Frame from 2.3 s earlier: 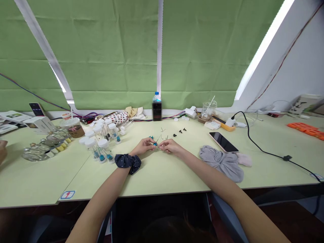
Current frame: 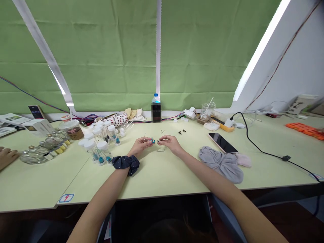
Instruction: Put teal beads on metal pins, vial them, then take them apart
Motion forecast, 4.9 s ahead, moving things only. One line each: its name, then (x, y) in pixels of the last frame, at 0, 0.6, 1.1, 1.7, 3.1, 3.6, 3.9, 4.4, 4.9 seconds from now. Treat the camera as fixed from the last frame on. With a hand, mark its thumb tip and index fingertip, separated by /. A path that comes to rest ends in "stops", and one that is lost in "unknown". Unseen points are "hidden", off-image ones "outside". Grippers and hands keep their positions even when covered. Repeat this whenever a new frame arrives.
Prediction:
right hand: (160, 143)/(160, 140) (159, 142)/(159, 141) (158, 143)/(159, 141) (158, 142)/(160, 146) (157, 142)/(159, 147) (159, 140)/(161, 146) (157, 144)/(159, 149) (159, 144)/(157, 143) (159, 142)/(158, 147)

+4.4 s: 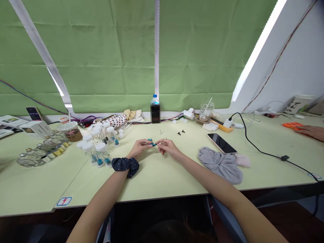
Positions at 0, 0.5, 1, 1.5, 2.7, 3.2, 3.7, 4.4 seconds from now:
right hand: (158, 145)/(156, 144) (158, 143)/(158, 148) (158, 145)/(156, 144) (158, 144)/(158, 148) (157, 143)/(159, 147) (156, 146)/(158, 152) (157, 143)/(160, 148) (156, 146)/(158, 152)

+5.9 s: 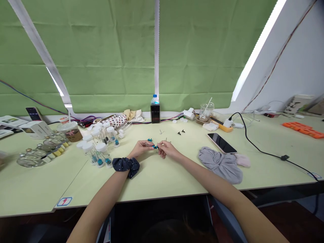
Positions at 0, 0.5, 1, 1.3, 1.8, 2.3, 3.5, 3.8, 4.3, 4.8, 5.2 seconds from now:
left hand: (153, 149)/(153, 146) (153, 148)/(152, 145) (153, 148)/(152, 145) (154, 149)/(153, 146) (154, 149)/(153, 146) (153, 149)/(153, 145) (154, 148)/(155, 145) (154, 149)/(155, 145) (155, 147)/(154, 145) (157, 152)/(156, 146) (141, 138)/(138, 132)
right hand: (157, 144)/(158, 148) (157, 145)/(158, 150) (156, 147)/(158, 152) (157, 143)/(159, 147) (157, 144)/(158, 148) (156, 145)/(158, 149) (156, 146)/(157, 151) (155, 146)/(157, 151) (157, 146)/(155, 143) (159, 142)/(157, 146) (162, 139)/(160, 144)

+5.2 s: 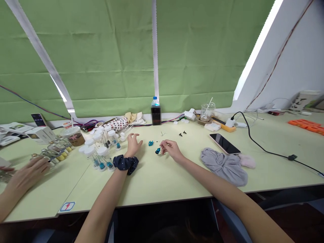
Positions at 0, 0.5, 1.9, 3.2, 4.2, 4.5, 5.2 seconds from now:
teal bead: (158, 151) (158, 154) (168, 137) (159, 145) (148, 143) (148, 144) (153, 147)
clear vial: hidden hidden (160, 142) (161, 143) (153, 138) (153, 139) (159, 144)
thin bent metal pin: hidden hidden (162, 154) (162, 154) (161, 154) (161, 154) (166, 140)
left hand: (142, 140)/(140, 135) (136, 139)/(131, 134) (160, 148)/(159, 143) (159, 148)/(159, 143) (151, 143)/(150, 140) (152, 144)/(151, 140) (156, 148)/(156, 143)
right hand: (163, 141)/(161, 147) (163, 141)/(162, 144) (180, 129)/(176, 130) (171, 134)/(167, 140) (164, 155)/(164, 155) (166, 154)/(165, 154) (168, 140)/(171, 137)

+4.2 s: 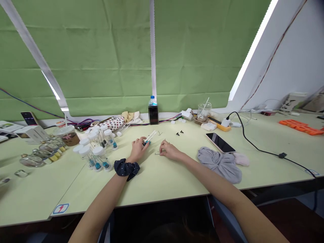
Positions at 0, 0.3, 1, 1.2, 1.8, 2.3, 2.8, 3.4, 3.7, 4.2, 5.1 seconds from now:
teal bead: (145, 143) (145, 144) (150, 147) (151, 147) (149, 146) (147, 144) (146, 143) (148, 145) (149, 147) (147, 149) (153, 150)
clear vial: (150, 138) (150, 138) (156, 143) (157, 144) (155, 142) (151, 138) (150, 138) (155, 141) (156, 143) (155, 146) (159, 147)
white vial cap: (173, 122) (173, 122) (173, 122) (173, 122) (173, 122) (173, 122) (174, 123) (165, 137) (165, 139) (163, 143) (167, 142)
thin bent metal pin: (158, 154) (159, 154) (163, 140) (162, 140) (156, 140) (152, 136) (152, 136) (156, 140) (157, 142) (156, 146) hidden
left hand: (148, 143)/(147, 139) (149, 143)/(148, 140) (153, 148)/(153, 143) (154, 149)/(154, 143) (153, 147)/(152, 142) (150, 144)/(149, 140) (149, 144)/(148, 140) (151, 147)/(152, 141) (152, 148)/(155, 142) (153, 150)/(151, 150) (158, 151)/(155, 149)
right hand: (161, 155)/(161, 154) (163, 153)/(162, 154) (165, 139)/(168, 137) (165, 139)/(169, 138) (168, 136)/(168, 136) (175, 128)/(175, 124) (173, 125)/(173, 125) (164, 141)/(165, 134) (164, 143)/(162, 137) (161, 146)/(158, 141) (163, 140)/(164, 143)

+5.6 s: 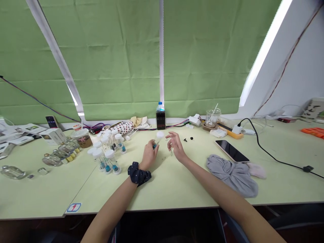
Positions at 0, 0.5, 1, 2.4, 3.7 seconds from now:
clear vial: (157, 140) (129, 139) (129, 141) hidden hidden
white vial cap: (160, 135) (130, 135) (129, 136) hidden hidden
left hand: (157, 146)/(155, 140) (136, 142)/(127, 133) (143, 142)/(143, 133) (142, 139)/(137, 133) (153, 150)/(159, 144)
right hand: (172, 139)/(170, 133) (174, 140)/(173, 140) (173, 141)/(172, 143) (171, 140)/(169, 145) (188, 140)/(185, 136)

